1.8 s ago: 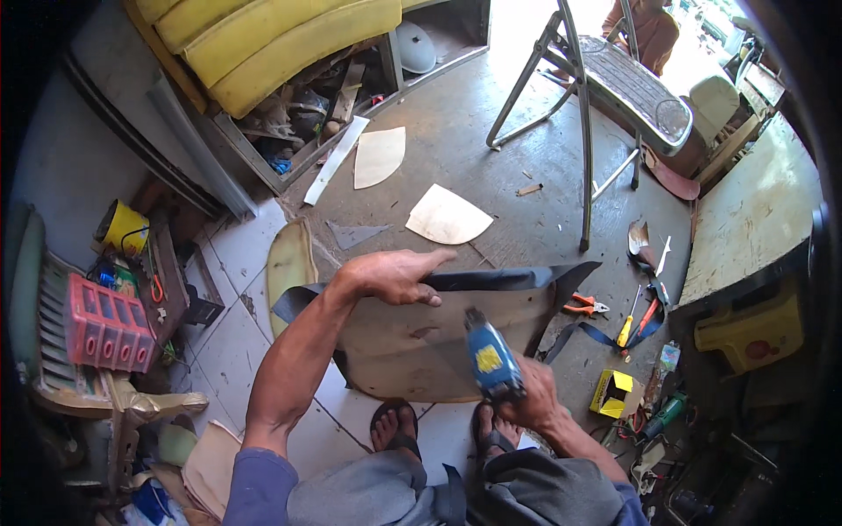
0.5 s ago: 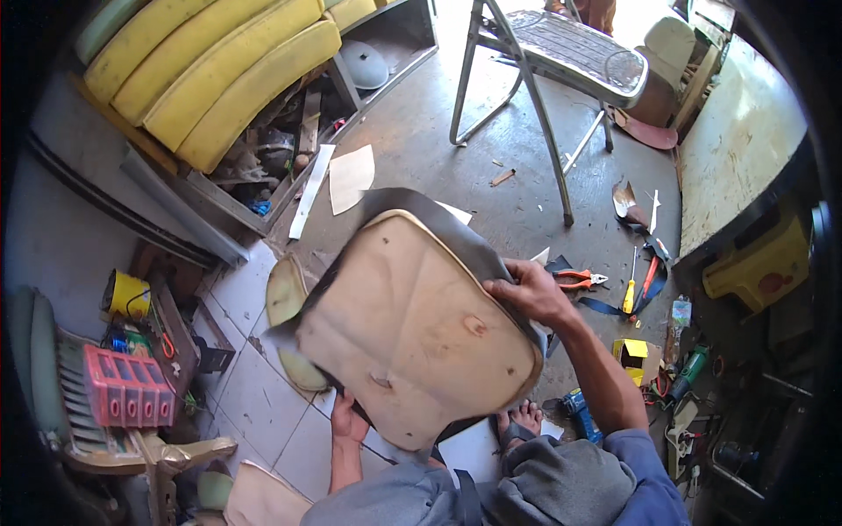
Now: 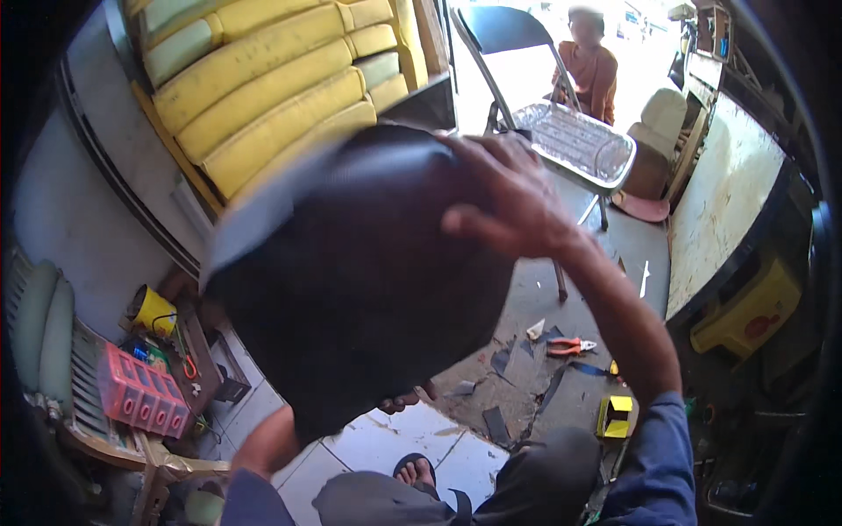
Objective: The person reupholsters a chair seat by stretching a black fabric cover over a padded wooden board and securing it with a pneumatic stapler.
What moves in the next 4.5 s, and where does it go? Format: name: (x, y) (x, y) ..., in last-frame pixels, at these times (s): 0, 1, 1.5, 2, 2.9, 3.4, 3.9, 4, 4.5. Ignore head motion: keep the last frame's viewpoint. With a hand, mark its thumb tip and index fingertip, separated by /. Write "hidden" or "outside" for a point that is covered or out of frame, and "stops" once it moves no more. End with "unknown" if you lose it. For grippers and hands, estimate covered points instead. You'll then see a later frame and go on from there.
wooden chair seat with black cover: (362, 276) (434, 438) (442, 432) (447, 444) (432, 450) (434, 506) (467, 486) (528, 457) (563, 383)
left hand: (377, 387)/(388, 389) (347, 394)/(351, 365) (344, 371)/(333, 348) (420, 397)/(408, 363) (416, 383)/(384, 409) (421, 490)/(408, 496) (494, 421)/(510, 362) (512, 404)/(527, 350) (541, 335)/(544, 298)
right hand: (450, 225)/(451, 137) (532, 373)/(527, 341) (543, 339)/(550, 321) (484, 391)/(494, 358) (476, 380)/(510, 400) (495, 480)/(511, 506) (541, 483)/(553, 451) (463, 513)/(458, 484) (459, 407)/(473, 348)

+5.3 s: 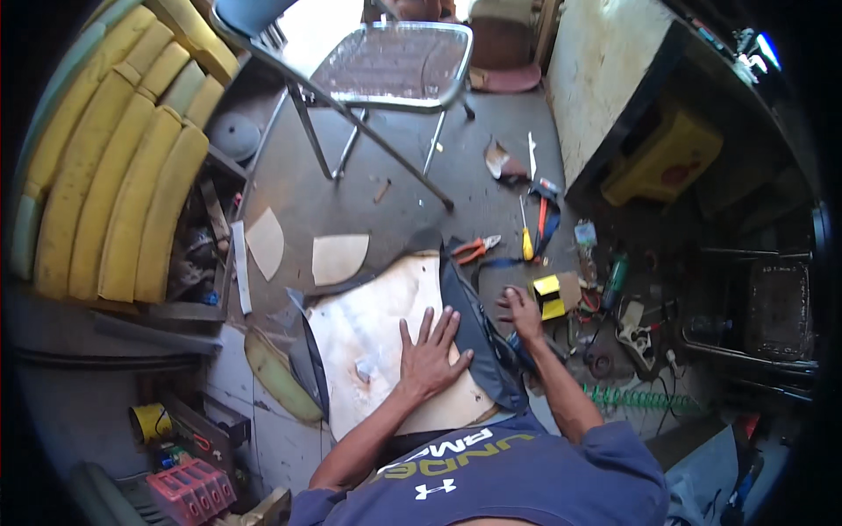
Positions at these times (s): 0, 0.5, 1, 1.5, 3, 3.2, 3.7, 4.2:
wooden chair seat with black cover: (397, 348) (385, 351) (389, 348) (383, 351) (367, 331) (361, 335) (375, 330) (372, 329)
blue pneumatic stapler: (521, 350) (530, 341) (481, 281) (478, 313) (536, 333) (520, 356) stops
left hand: (471, 355)/(456, 313) (464, 355)/(448, 315) (469, 356)/(452, 319) (468, 356)/(448, 318) (468, 362)/(470, 326) (471, 356)/(465, 331) (488, 349)/(478, 322) (493, 350)/(486, 317)
right hand: (509, 297)/(506, 289) (525, 343)/(542, 333) (504, 288)/(509, 275) (507, 310)/(516, 299) (542, 348)/(548, 323) (500, 313)/(513, 299) (497, 316)/(509, 319) (468, 298)/(479, 286)

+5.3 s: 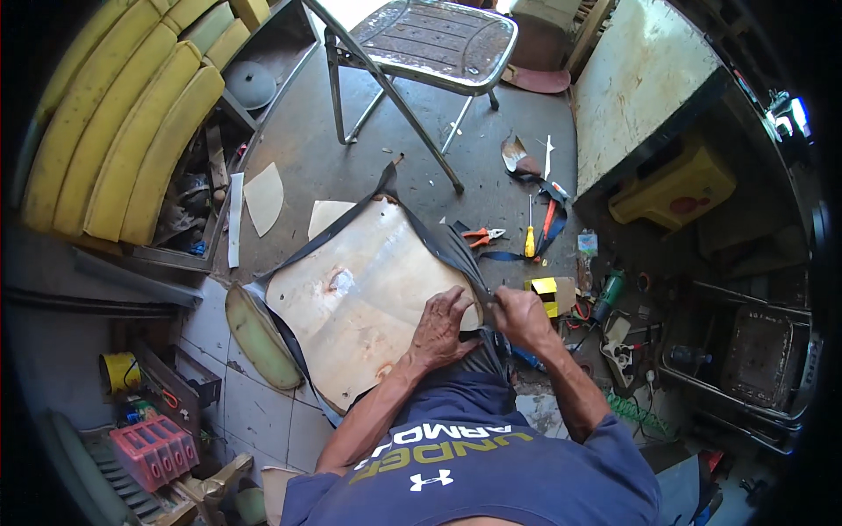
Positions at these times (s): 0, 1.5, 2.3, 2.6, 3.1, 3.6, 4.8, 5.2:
blue pneumatic stapler: (524, 354) (539, 318) (531, 300) (510, 297) (500, 303) (499, 324) (509, 368) (512, 366)
left hand: (477, 341)/(472, 297) (462, 316)/(454, 318) (462, 319)/(453, 321) (469, 329)/(460, 332) (467, 333)/(458, 331) (462, 332)/(455, 325) (465, 350)/(464, 342) (452, 362)/(446, 354)
right hand: (491, 311)/(501, 308) (535, 333)/(537, 321) (534, 317)/(534, 306) (520, 309)/(522, 297) (515, 318)/(515, 303) (516, 338)/(512, 322) (509, 383)/(517, 375) (507, 388)/(515, 379)

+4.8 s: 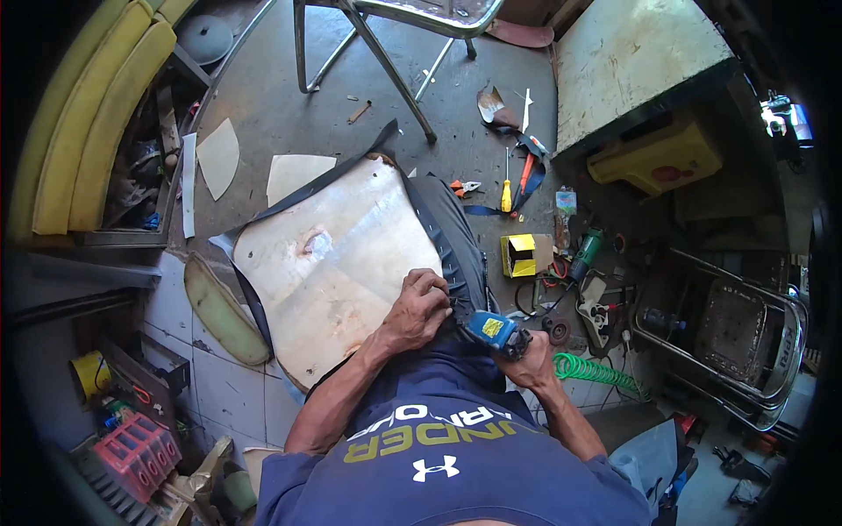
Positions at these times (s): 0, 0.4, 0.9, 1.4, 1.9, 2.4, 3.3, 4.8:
wooden chair seat with black cover: (339, 267) (337, 268) (337, 268) (335, 272) (355, 267) (360, 262) (345, 269) (348, 261)
blue pneumatic stapler: (496, 333) (500, 330) (475, 332) (518, 316) (555, 292) (553, 298) (519, 291) (509, 241)
left hand: (446, 313)/(445, 305) (433, 328)/(426, 319) (426, 302)/(423, 299) (449, 235)/(437, 206) (436, 372)/(453, 336) (476, 291)/(471, 283) (459, 289)/(452, 281) (457, 276)/(447, 280)
right hand: (494, 347)/(503, 338) (493, 353)/(501, 343) (478, 351)/(484, 338) (504, 335)/(512, 330) (541, 309)/(551, 305) (541, 315)/(548, 311) (520, 309)/(519, 297) (517, 259)/(514, 245)

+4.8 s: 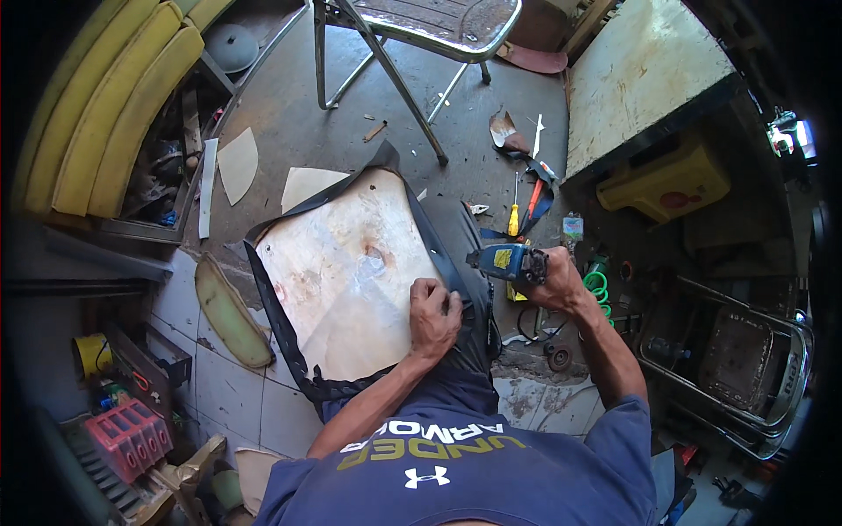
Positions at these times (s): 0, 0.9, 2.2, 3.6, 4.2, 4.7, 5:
wooden chair seat with black cover: (353, 274) (353, 275) (359, 273) (368, 254) (358, 262) stops
blue pneumatic stapler: (509, 263) (491, 294) (509, 350) (532, 326) (500, 321) (481, 336) (529, 325)
left hand: (457, 296)/(447, 299) (452, 301)/(444, 303) (453, 336)/(448, 336) (465, 301)/(460, 296) (453, 302)/(451, 298) (449, 285)/(452, 281) (488, 286)/(488, 259)
right hand: (515, 281)/(514, 267) (507, 307)/(511, 295) (503, 363)/(510, 350) (515, 342)/(525, 338) (492, 337)/(499, 325) (479, 353)/(488, 342) (514, 340)/(524, 338)

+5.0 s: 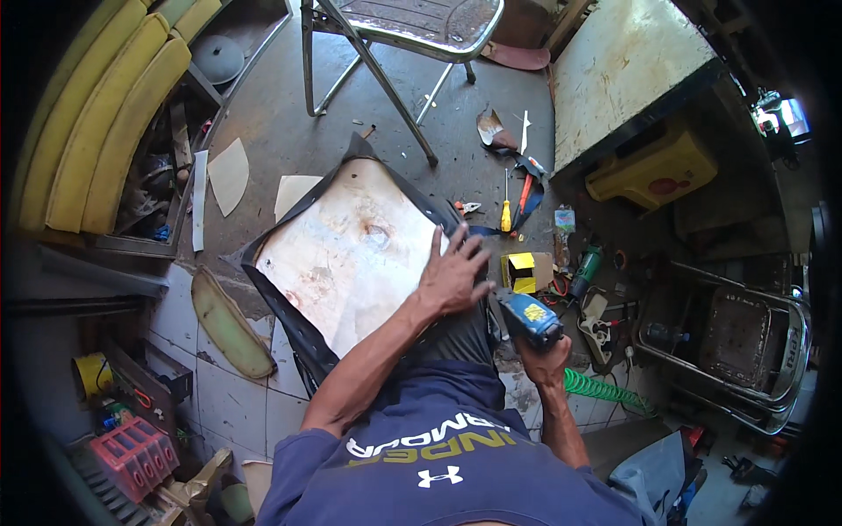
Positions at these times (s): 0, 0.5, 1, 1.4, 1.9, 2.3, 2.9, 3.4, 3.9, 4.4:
wooden chair seat with black cover: (358, 260) (388, 263) (376, 267) (368, 260) (353, 273) (355, 272) (358, 270) (357, 275) stops
blue pneumatic stapler: (531, 318) (549, 301) (550, 311) (544, 313) (511, 315) (493, 315) (494, 304) (495, 288) (487, 266) (493, 250)
left hand: (489, 281)/(487, 256) (458, 275)/(449, 265) (461, 335)/(456, 314) (474, 311)/(470, 306) (443, 295)/(437, 302) (451, 291)/(444, 288) (452, 295)/(444, 296) (451, 293)/(443, 294) (452, 293)/(444, 293) (455, 307)/(443, 299)
right hand: (517, 333)/(526, 331) (532, 319)/(546, 312) (538, 325)/(546, 326) (533, 328)/(542, 326) (507, 330)/(511, 314) (500, 327)/(502, 313) (505, 315)/(509, 304) (508, 302)/(509, 288) (499, 283)/(499, 268) (499, 269)/(500, 257)

